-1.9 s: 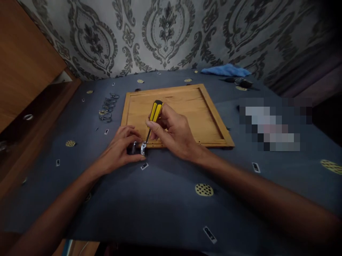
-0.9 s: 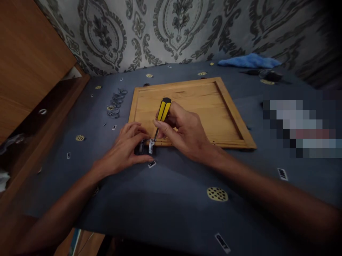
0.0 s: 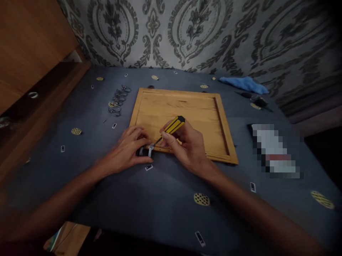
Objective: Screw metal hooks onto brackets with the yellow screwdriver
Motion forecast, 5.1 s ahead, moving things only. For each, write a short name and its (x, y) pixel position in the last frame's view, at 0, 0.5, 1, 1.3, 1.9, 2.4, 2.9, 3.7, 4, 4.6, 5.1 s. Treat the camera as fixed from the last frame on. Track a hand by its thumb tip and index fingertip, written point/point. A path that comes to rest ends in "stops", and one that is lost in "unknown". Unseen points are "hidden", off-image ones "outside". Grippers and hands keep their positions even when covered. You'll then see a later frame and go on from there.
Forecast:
yellow and black screwdriver: (170, 129) (172, 130) (169, 130) (157, 121) (149, 116) (164, 120) (159, 134) stops
right hand: (159, 133)/(168, 136) (162, 132)/(165, 132) (157, 133)/(164, 133) (145, 125)/(159, 128) (138, 117)/(154, 122) (152, 122)/(162, 126) (159, 138)/(158, 135) (152, 144)/(151, 142) stops

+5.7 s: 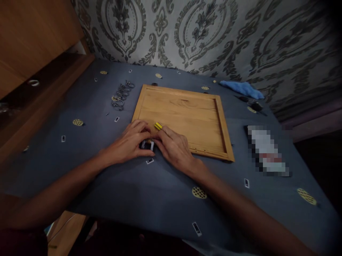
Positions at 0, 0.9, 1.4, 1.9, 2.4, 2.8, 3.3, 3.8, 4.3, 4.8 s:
yellow and black screwdriver: (160, 128) (181, 119) (179, 122) (175, 126) (158, 119) (158, 114) (160, 110) (161, 109) (161, 115) (163, 114)
right hand: (154, 139)/(153, 137) (170, 121)/(179, 124) (166, 125)/(174, 125) (160, 128)/(171, 128) (145, 124)/(159, 127) (145, 120)/(158, 119) (146, 114)/(159, 118) (148, 111)/(159, 115) (150, 120)/(158, 119) (151, 121)/(158, 114)

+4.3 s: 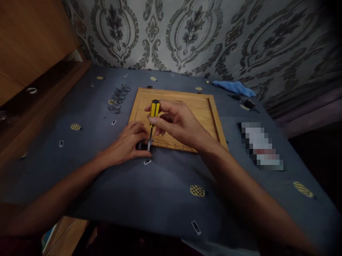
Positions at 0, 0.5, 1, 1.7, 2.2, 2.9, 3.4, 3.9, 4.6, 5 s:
yellow and black screwdriver: (154, 115) (155, 115) (157, 116) (159, 110) (162, 110) (159, 115) (156, 117) (153, 111) (151, 111) (149, 110)
right hand: (143, 120)/(151, 119) (143, 121)/(151, 115) (146, 119)/(155, 115) (145, 108)/(161, 111) (149, 108)/(167, 111) (146, 116)/(163, 115) (144, 121)/(161, 120) (143, 112)/(156, 112) (140, 112)/(150, 116) (140, 112)/(151, 115)

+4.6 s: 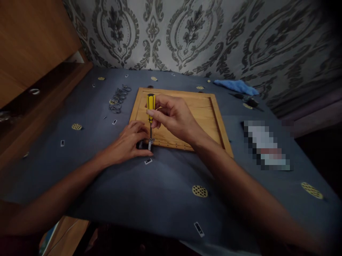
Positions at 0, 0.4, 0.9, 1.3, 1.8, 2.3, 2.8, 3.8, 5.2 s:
right hand: (140, 111)/(151, 114) (140, 110)/(151, 114) (139, 109)/(150, 112) (138, 109)/(148, 111) (139, 111)/(151, 110) (142, 112)/(151, 111) (142, 115)/(151, 114) (144, 109)/(159, 111) (138, 119)/(157, 119)

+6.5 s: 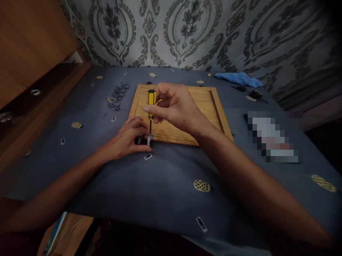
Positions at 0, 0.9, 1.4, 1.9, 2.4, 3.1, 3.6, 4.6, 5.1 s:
yellow and black screwdriver: (151, 105) (150, 100) (153, 103) (152, 103) (157, 102) (153, 103) (155, 102) (151, 103) (153, 101)
right hand: (133, 111)/(156, 106) (137, 100)/(154, 103) (141, 104)/(154, 104) (135, 104)/(159, 105) (140, 101)/(160, 99) (137, 104)/(155, 106) (137, 104)/(156, 103) (141, 108)/(150, 105) (142, 104)/(154, 103)

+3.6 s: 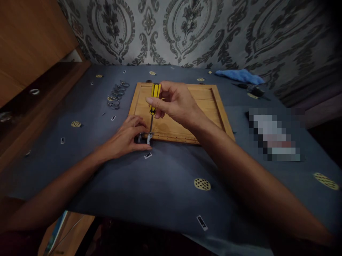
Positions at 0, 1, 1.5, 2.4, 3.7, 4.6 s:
yellow and black screwdriver: (155, 100) (150, 101) (153, 99) (152, 100) (171, 104) (152, 115)
right hand: (137, 102)/(155, 101) (140, 107)/(149, 103) (141, 102)/(154, 101) (141, 103)/(156, 103) (160, 99)/(174, 104) (139, 119)/(158, 123)

